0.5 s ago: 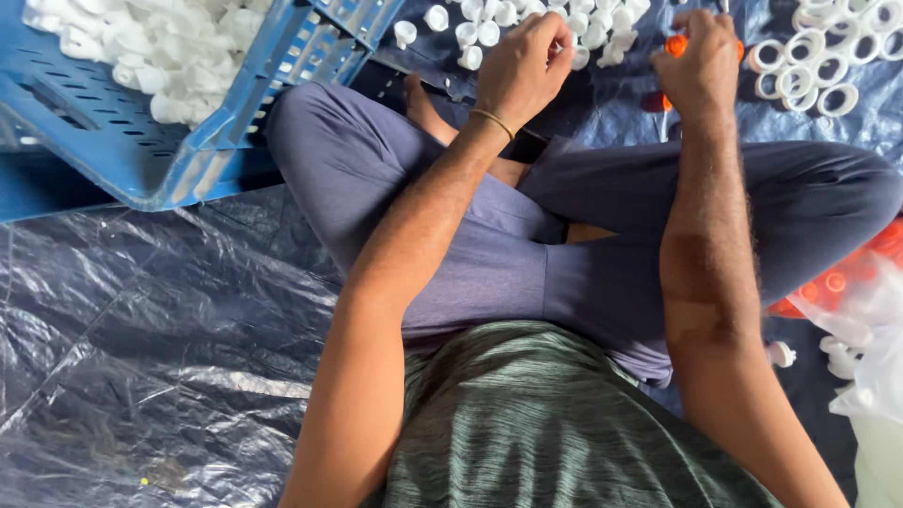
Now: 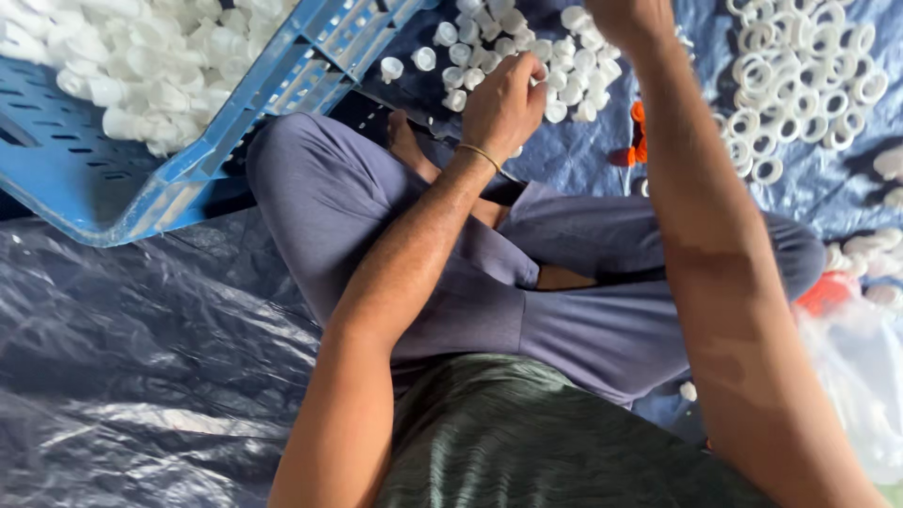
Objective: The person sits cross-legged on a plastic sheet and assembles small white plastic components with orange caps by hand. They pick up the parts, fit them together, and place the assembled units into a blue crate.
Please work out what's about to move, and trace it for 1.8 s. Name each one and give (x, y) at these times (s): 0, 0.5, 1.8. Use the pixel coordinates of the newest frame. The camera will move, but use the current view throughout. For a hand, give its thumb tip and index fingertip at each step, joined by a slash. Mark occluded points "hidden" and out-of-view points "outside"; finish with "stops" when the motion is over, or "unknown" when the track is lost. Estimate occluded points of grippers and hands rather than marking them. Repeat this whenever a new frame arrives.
left hand: (541, 83)/(536, 73) (529, 39)/(536, 38) (590, 143)/(597, 103)

